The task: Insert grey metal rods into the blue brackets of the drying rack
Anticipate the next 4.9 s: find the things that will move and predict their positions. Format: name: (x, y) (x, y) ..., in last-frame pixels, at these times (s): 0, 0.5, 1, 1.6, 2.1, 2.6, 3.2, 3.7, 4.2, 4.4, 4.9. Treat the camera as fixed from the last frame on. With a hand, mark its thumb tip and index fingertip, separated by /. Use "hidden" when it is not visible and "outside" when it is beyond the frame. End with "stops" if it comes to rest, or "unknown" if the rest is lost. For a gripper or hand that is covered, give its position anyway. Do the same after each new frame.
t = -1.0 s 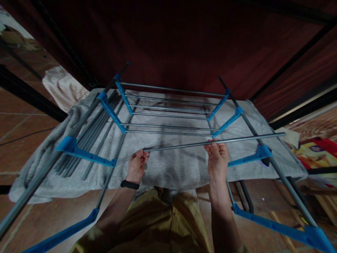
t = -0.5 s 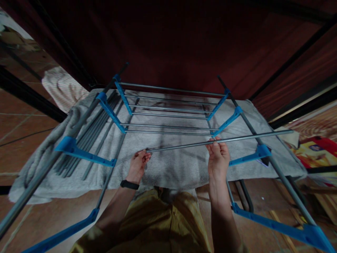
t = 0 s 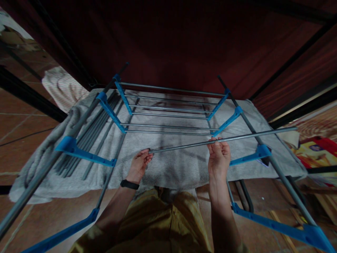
grey metal rod: (220, 141) (223, 140) (226, 139) (226, 139) (227, 139) (229, 136) (229, 131) (225, 126) (220, 119) (216, 114) (214, 111)
left hand: (148, 154)/(148, 151) (151, 155)/(151, 152) (154, 156)/(153, 154) (158, 159)/(156, 156) (162, 164)/(160, 159) (165, 165)/(163, 162) (169, 166)/(168, 163) (172, 168)/(172, 165) (173, 168)/(173, 166) (175, 169)/(175, 167) (177, 169)/(176, 166)
right hand: (217, 143)/(219, 141) (218, 144)/(222, 138) (217, 144)/(220, 142) (216, 144)/(219, 138) (214, 144)/(217, 138) (202, 147)/(203, 140) (188, 152)/(189, 144) (189, 151)/(190, 144) (187, 151)/(187, 143) (183, 155)/(184, 146) (184, 155)/(185, 145)

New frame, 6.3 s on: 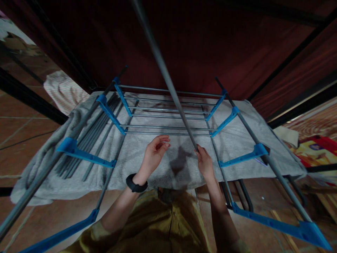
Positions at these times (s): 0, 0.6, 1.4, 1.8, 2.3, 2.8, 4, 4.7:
grey metal rod: (178, 104) (146, 136) (158, 142) (162, 144) (166, 146) (168, 149) (173, 150) (175, 150)
left hand: (169, 144)/(168, 138) (172, 146)/(172, 141) (166, 143)/(166, 142) (163, 144)/(163, 143) (160, 146)/(160, 145) (161, 148)/(162, 149) (164, 157)/(167, 150) (160, 156)/(164, 152)
right hand: (198, 154)/(194, 146) (202, 159)/(194, 149) (211, 154)/(211, 150) (215, 152)/(219, 149) (220, 150)/(221, 150) (208, 150)/(209, 149) (209, 147)/(208, 150) (202, 147)/(204, 147)

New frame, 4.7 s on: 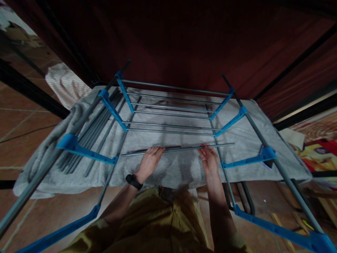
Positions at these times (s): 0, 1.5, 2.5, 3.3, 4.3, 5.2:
grey metal rod: (178, 149) (182, 150) (184, 148) (188, 147) stops
left hand: (162, 155)/(166, 151) (158, 155)/(161, 152) (154, 155)/(156, 151) (141, 154)/(143, 151) (146, 154)/(146, 152) (148, 155)/(148, 152)
right hand: (206, 148)/(208, 147) (206, 150)/(209, 152) (206, 146)/(208, 150) (209, 145)/(211, 150) (202, 147)/(205, 147) (196, 149)/(198, 147)

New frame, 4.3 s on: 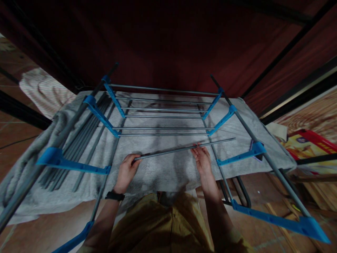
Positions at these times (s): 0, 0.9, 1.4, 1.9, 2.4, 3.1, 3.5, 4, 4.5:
grey metal rod: (185, 148) (185, 149) (185, 149) (183, 150) (179, 152) (175, 153) (169, 154) (165, 155) (161, 155)
left hand: (141, 160)/(141, 158) (143, 161)/(143, 158) (145, 160)/(144, 158) (146, 160)/(146, 158) (152, 161)/(153, 158) (151, 162)/(152, 158) (157, 160)/(159, 158) (152, 160)/(154, 156) (149, 159)/(149, 158)
right hand: (197, 147)/(200, 147) (191, 149)/(193, 148) (189, 150)/(191, 149) (188, 151)/(189, 150) (184, 151)/(185, 151) (189, 151)/(190, 151) (186, 152)/(186, 152) (197, 151)/(198, 152) (206, 149)/(206, 149)

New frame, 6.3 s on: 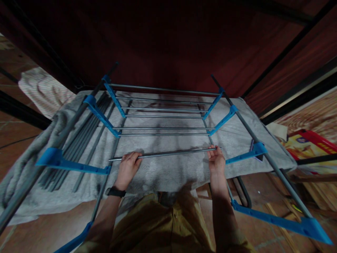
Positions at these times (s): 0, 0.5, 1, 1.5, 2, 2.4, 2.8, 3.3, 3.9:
grey metal rod: (165, 155) (171, 152) (178, 151) (179, 146) (175, 144) (173, 140) stops
left hand: (142, 159)/(142, 157) (148, 159)/(149, 157) (139, 158)/(140, 155) (131, 154)/(130, 152) (129, 154)/(124, 150) (125, 156)/(121, 152) stops
right hand: (217, 148)/(217, 148) (201, 149)/(202, 150) (204, 146)/(205, 149) (204, 143)/(205, 147) (201, 138)/(202, 140) (197, 133)/(198, 132) (196, 130)/(196, 130) stops

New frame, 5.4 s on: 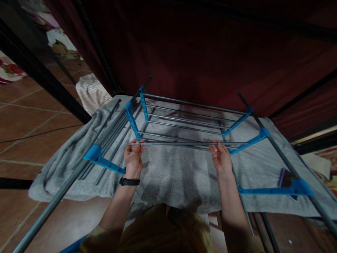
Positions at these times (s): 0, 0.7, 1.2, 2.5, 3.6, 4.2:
grey metal rod: (183, 144) (182, 137) (187, 135) (183, 129) (185, 129) (186, 132)
left hand: (139, 142)/(136, 142) (139, 131)/(138, 132) (140, 127)/(138, 129) (137, 117)/(136, 115) (141, 117)/(138, 115) (142, 124)/(140, 121)
right hand: (218, 143)/(220, 146) (218, 140)/(220, 144) (219, 137)/(221, 142) (220, 137)/(220, 137) stops

